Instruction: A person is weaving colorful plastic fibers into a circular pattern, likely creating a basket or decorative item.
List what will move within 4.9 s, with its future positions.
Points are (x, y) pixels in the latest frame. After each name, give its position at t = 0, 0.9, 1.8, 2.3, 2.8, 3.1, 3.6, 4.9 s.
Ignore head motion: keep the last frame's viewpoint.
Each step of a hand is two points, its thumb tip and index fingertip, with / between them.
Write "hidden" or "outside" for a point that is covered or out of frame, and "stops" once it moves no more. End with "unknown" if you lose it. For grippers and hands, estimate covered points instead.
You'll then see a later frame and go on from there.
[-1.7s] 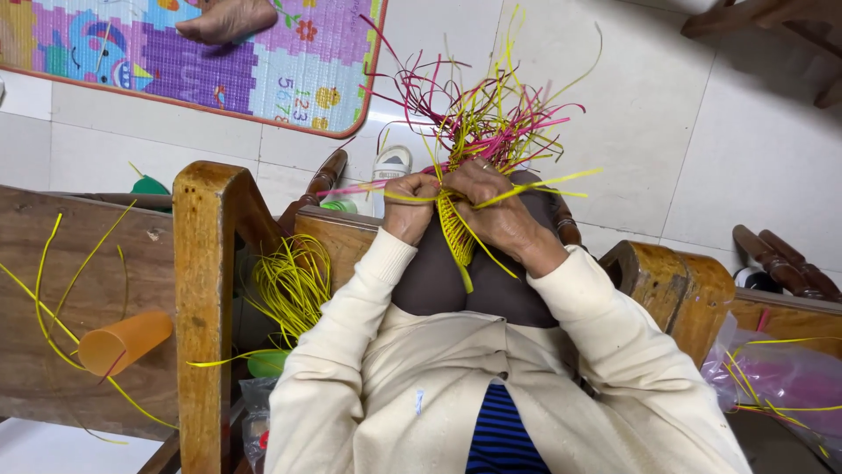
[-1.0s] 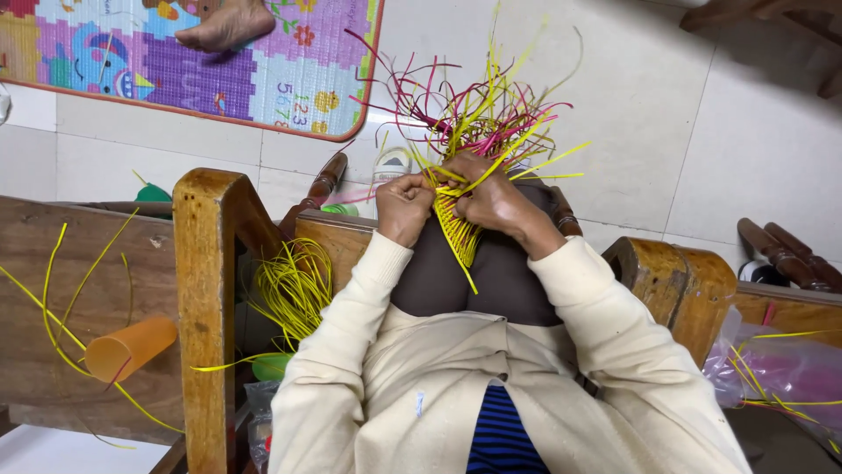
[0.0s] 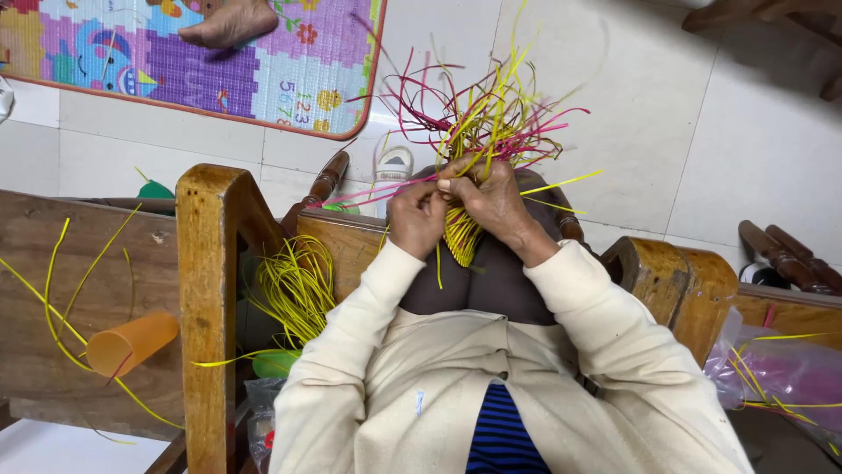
yellow and pink woven basket: (466, 198) (462, 211) (457, 199) (426, 225) (489, 271) (518, 272) (494, 273) (496, 266)
left hand: (440, 197)/(447, 194) (418, 195)/(417, 203) (398, 230)/(399, 237) (371, 256)/(372, 257) (399, 268)/(399, 265) (423, 270)/(426, 269) (421, 288)/(412, 280) (410, 293)/(382, 247)
right hand: (440, 179)/(441, 175) (500, 225)/(501, 207) (548, 229)/(581, 198) (542, 222)/(532, 222) (593, 269)/(577, 229) (577, 298)/(597, 228) (538, 290)/(581, 268) (579, 266)/(566, 262)

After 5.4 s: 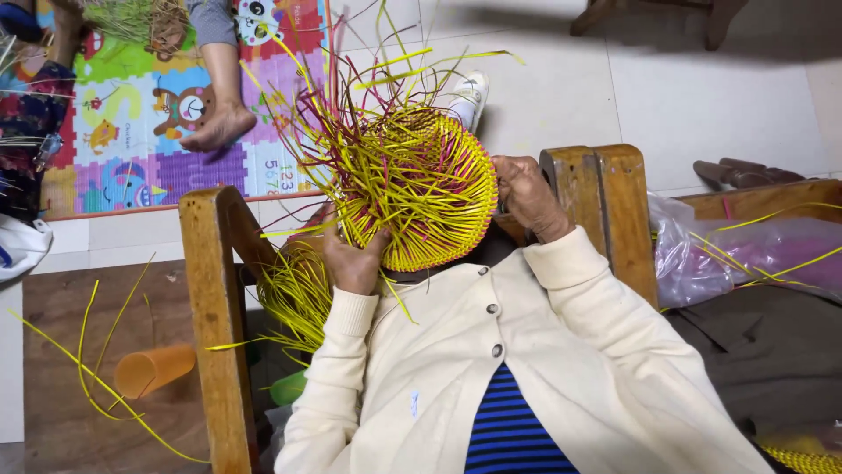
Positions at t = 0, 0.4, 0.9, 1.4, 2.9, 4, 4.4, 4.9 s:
yellow and pink woven basket: (421, 188) (417, 189) (441, 179) (432, 192) stops
left hand: (380, 234)/(332, 204) (390, 242)/(332, 224) (424, 282)/(382, 273) (470, 181)/(471, 173) (462, 196)/(460, 191) (469, 195)/(459, 181) (455, 191)/(461, 186) (471, 190)/(465, 187)
right hand: (487, 157)/(473, 168) (485, 168)/(473, 141) (488, 173)/(496, 122) (475, 193)/(475, 141) (481, 189)/(470, 151) stops

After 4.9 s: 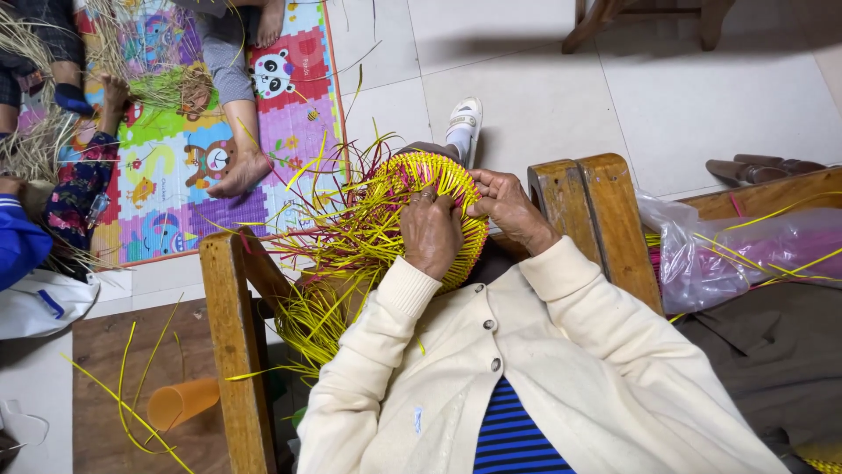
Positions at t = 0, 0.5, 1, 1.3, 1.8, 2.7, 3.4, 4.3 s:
right hand: (470, 210)/(457, 172) (468, 212)/(454, 173) (469, 214)/(455, 175) (468, 214)/(457, 179) (463, 189)/(461, 181) (456, 182)/(454, 183) (453, 206)/(446, 190) (453, 206)/(444, 187)

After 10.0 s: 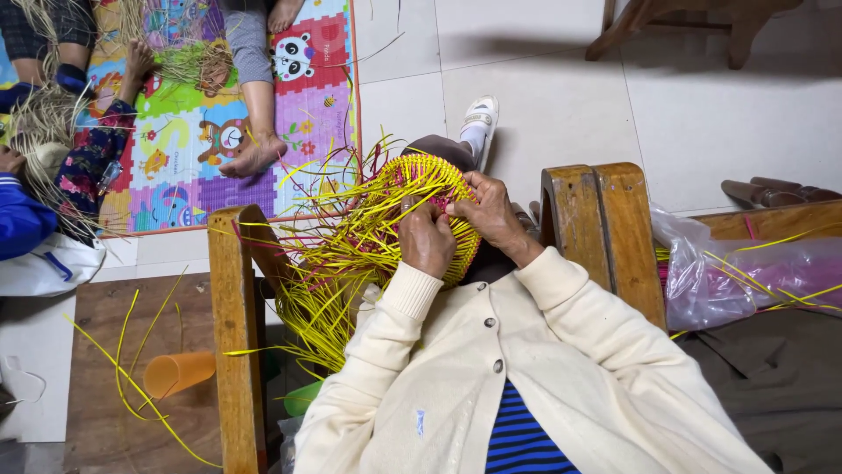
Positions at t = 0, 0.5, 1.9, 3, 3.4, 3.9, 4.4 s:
left hand: (445, 216)/(442, 219) (440, 214)/(437, 214) (436, 210)/(435, 205) (440, 188)/(434, 188) (447, 192)/(433, 183) (449, 188)/(435, 183) (442, 187)/(427, 176)
right hand: (449, 209)/(448, 186) (447, 204)/(449, 185) (450, 182)/(449, 183) stops

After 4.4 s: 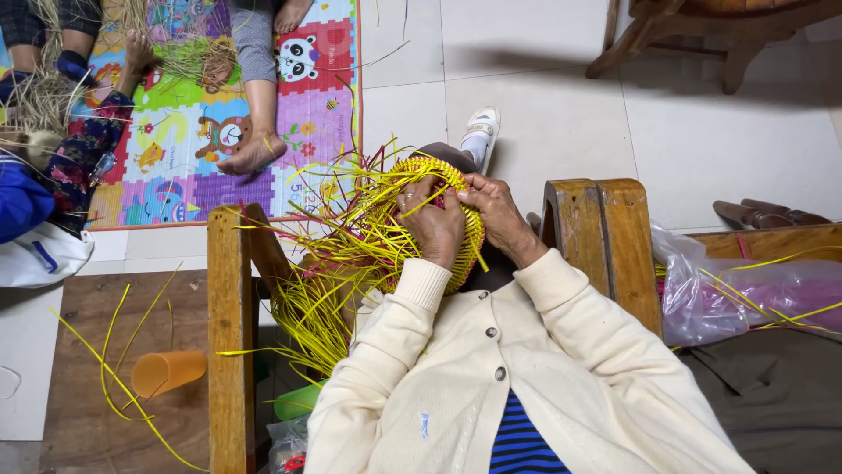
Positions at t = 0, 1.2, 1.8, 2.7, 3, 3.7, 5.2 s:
left hand: (449, 192)/(434, 180) (448, 200)/(445, 198) (447, 203)/(445, 199) (452, 218)/(445, 214) (452, 219)/(444, 218) (441, 214)/(443, 216) (446, 221)/(444, 222)
right hand: (461, 191)/(453, 181) (459, 194)/(454, 186) (463, 191)/(459, 184) (465, 192)/(461, 183) (464, 193)/(459, 189) (456, 206)/(452, 187) (454, 216)/(450, 197)

